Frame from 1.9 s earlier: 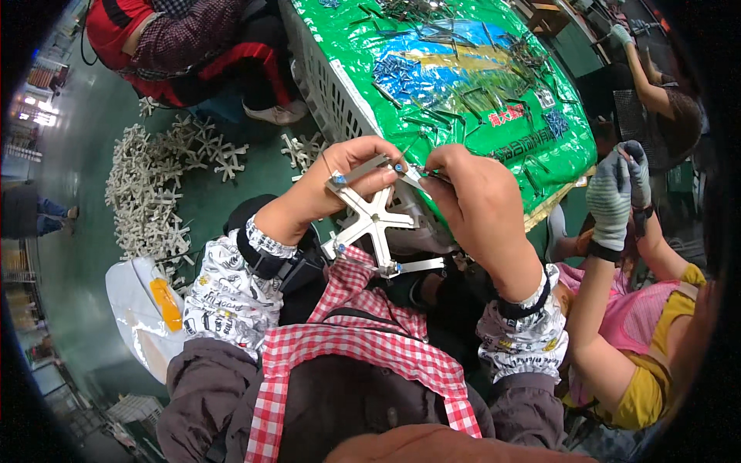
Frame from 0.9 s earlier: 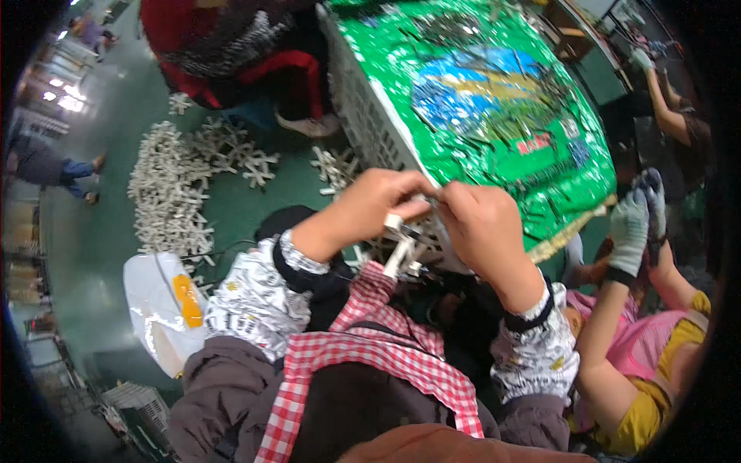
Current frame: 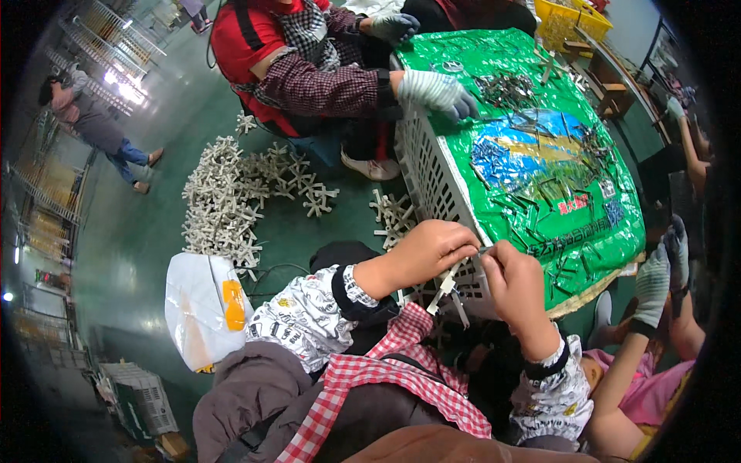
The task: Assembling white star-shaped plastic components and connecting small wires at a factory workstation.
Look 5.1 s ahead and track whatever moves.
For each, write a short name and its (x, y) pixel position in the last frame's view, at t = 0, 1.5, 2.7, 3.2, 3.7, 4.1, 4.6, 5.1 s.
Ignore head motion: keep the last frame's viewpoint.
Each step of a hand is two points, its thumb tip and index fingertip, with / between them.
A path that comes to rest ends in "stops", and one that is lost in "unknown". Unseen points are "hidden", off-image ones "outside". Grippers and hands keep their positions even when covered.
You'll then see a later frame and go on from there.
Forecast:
white five-armed plastic star with metal strips: (447, 285) (408, 219) (445, 215) (452, 214) (449, 214) (451, 218) (444, 228) (459, 251)
thin metal strip: (486, 249) (452, 171) (458, 175) (467, 173) (464, 173) (464, 177) (468, 166) (494, 202)
thin metal strip: hidden hidden hidden hidden hidden (593, 217) (508, 242) (509, 247)
left hand: (475, 255)/(474, 247) (422, 179)/(447, 184) (444, 189)/(463, 184) (455, 187)/(471, 189) (455, 186)/(467, 187) (456, 190)/(468, 192) (445, 179)/(457, 184) (469, 203)/(476, 203)
right hand: (486, 257)/(497, 265) (611, 237)/(611, 233) (603, 243)/(606, 236) (603, 227)/(604, 217) (595, 227)/(596, 222) (596, 226)/(598, 219) (508, 245)/(505, 237) (503, 251)/(503, 245)

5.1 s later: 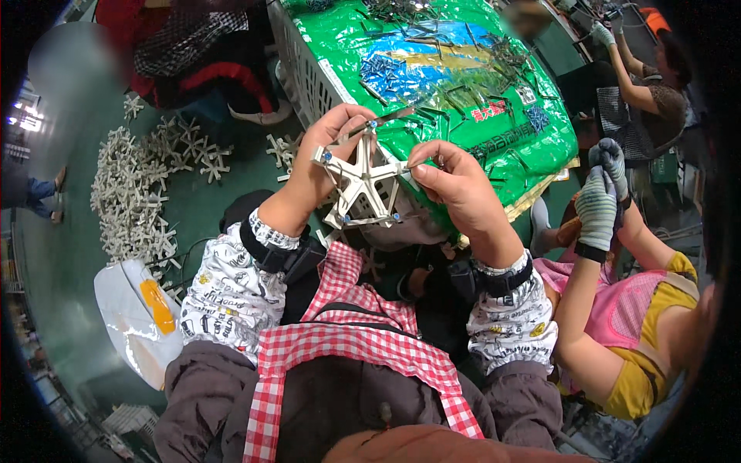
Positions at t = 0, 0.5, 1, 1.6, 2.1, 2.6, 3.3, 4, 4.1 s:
white five-armed plastic star with metal strips: (364, 178) (360, 183) (392, 224) (388, 222) (365, 216) (367, 210) (366, 209) (355, 213) (355, 213)
thin metal strip: (421, 163) (419, 167) (416, 170) (412, 171) (408, 164) (431, 163) (406, 165) (390, 167) (390, 166)
left hand: (365, 122)/(374, 121) (361, 125)/(371, 126) (398, 169)/(405, 179) (400, 173)/(409, 194) (381, 166)/(397, 165) (381, 162)/(397, 162) (384, 165)/(396, 164) (379, 169)/(381, 166) (378, 168)/(380, 166)
right hand: (415, 168)/(414, 162) (410, 168)/(407, 162) (415, 185)/(417, 170) (417, 184)/(424, 165) (407, 167)/(413, 154) (444, 166)/(443, 156) (429, 168)/(428, 160) (411, 179)/(414, 175) (409, 179)/(414, 177)

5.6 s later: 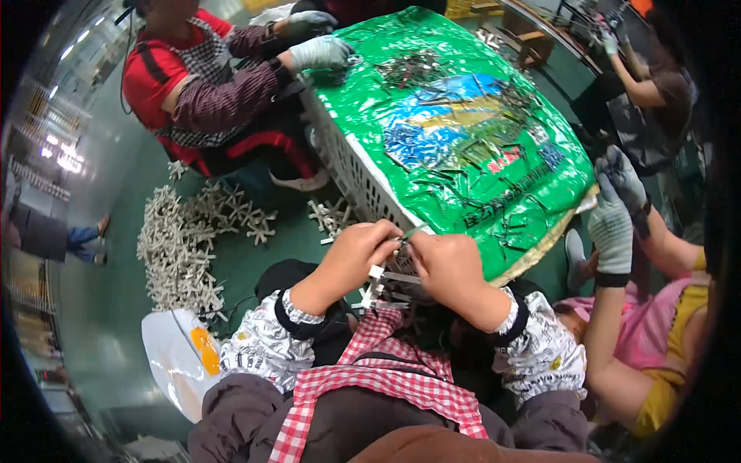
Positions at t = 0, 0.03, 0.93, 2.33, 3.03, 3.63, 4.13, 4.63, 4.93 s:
white five-armed plastic star with metal strips: (374, 288) (374, 287) (386, 225) (396, 260) (435, 196) (499, 128) (457, 93) stops
left hand: (397, 244)/(395, 237) (398, 243)/(396, 237) (356, 194)/(373, 188) (374, 216)/(390, 212) (363, 200)/(375, 196) (373, 202)/(383, 199) (376, 199)/(386, 196) (383, 203)/(393, 203) (380, 201)/(391, 201)
right hand: (419, 253)/(427, 253) (417, 250)/(426, 251) (391, 269)/(389, 242) (395, 284)/(400, 271) (432, 221)/(437, 205) (491, 148)/(494, 150) (491, 149)/(491, 142) (492, 168)/(493, 164) (499, 155)/(500, 150)

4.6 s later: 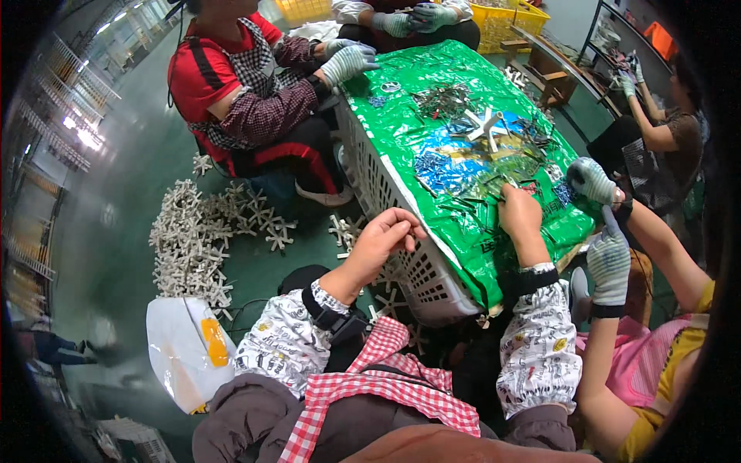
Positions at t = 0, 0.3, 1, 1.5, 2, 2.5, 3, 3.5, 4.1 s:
white five-armed plastic star: hidden hidden hidden hidden hidden hidden (340, 172) (447, 237) (437, 229)
thin metal strip: (511, 184) (517, 186) (518, 189) (507, 198) (502, 205) hidden hidden hidden hidden
left hand: (408, 221)/(416, 222) (405, 219)/(414, 220) (405, 223)/(412, 224) (372, 243)/(372, 241) (363, 271)/(362, 273) (358, 247)/(353, 245) (332, 186)/(335, 180) (418, 252)/(431, 248) (432, 239)/(402, 182)
right hand: (506, 200)/(508, 197) (513, 188)/(515, 184) (514, 187)/(515, 182) (501, 200)/(501, 193) (498, 202)/(499, 197) (496, 198)/(498, 191) (486, 205)/(488, 199) (470, 209)/(468, 205) (469, 210)/(474, 204)

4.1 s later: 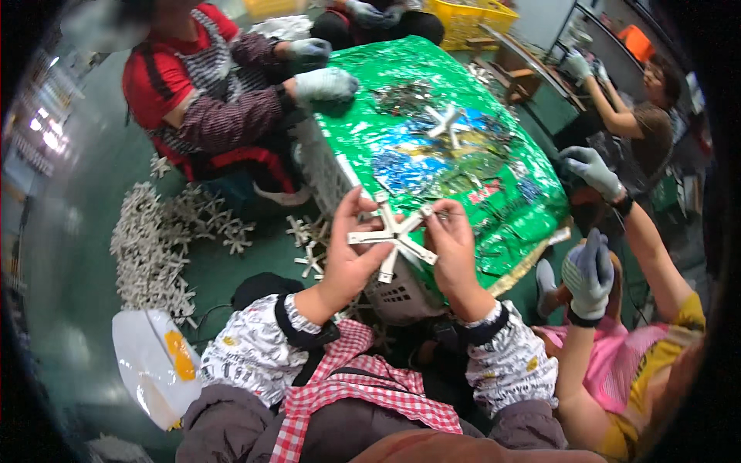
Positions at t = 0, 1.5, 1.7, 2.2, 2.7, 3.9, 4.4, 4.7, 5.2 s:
white five-armed plastic star: (395, 235) (373, 245) (373, 246) (376, 252) (373, 259) (386, 281) (391, 282) (393, 283) (387, 298)
left hand: (390, 246)/(356, 186) (374, 247)/(377, 236) (375, 249)/(379, 238) (376, 258)/(381, 242) (374, 267)/(381, 248) (395, 258)/(390, 257) (402, 262)/(415, 244) (404, 269)/(409, 254) (404, 280)/(411, 265)
right hand: (428, 213)/(434, 207) (420, 225)/(419, 221) (420, 227)/(418, 222) (421, 228)/(417, 226) (416, 238)/(413, 235) (412, 244)/(410, 245) (418, 252)/(422, 252) (415, 252)/(422, 247) (411, 265)/(421, 256)

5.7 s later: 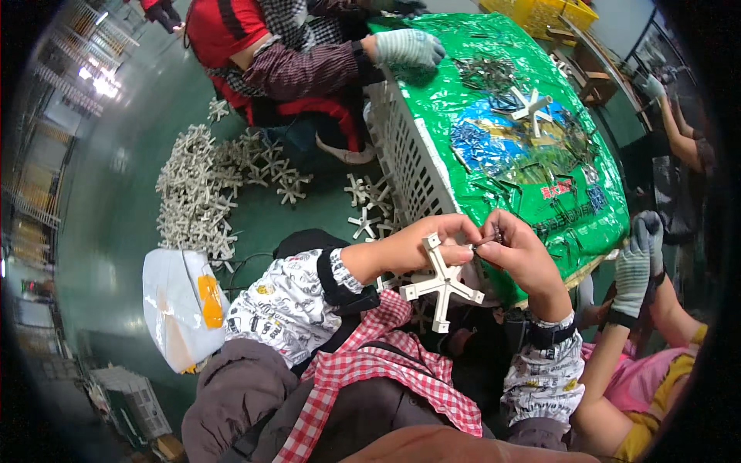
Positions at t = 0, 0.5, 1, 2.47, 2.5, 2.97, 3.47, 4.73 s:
white five-armed plastic star: (446, 281) (449, 286) (444, 285) (442, 271) (441, 270) (435, 266) (446, 267) (440, 225)
thin metal strip: (487, 240) (498, 238) (489, 232) (466, 235) (464, 234) (464, 236) (471, 244) (470, 184)
left hand: (468, 258)/(475, 243) (471, 258)/(482, 247) (470, 255)/(472, 247) (457, 244)/(459, 234) (456, 244)/(458, 234) (452, 239)/(456, 228) (457, 255)/(463, 234) (441, 192)/(455, 186)
right hand: (479, 247)/(488, 240) (481, 247)/(492, 245) (475, 242)/(480, 243) (480, 244)/(490, 250) (478, 244)/(488, 249) (469, 245)/(478, 244) (475, 249)/(484, 247) (522, 195)/(530, 189)

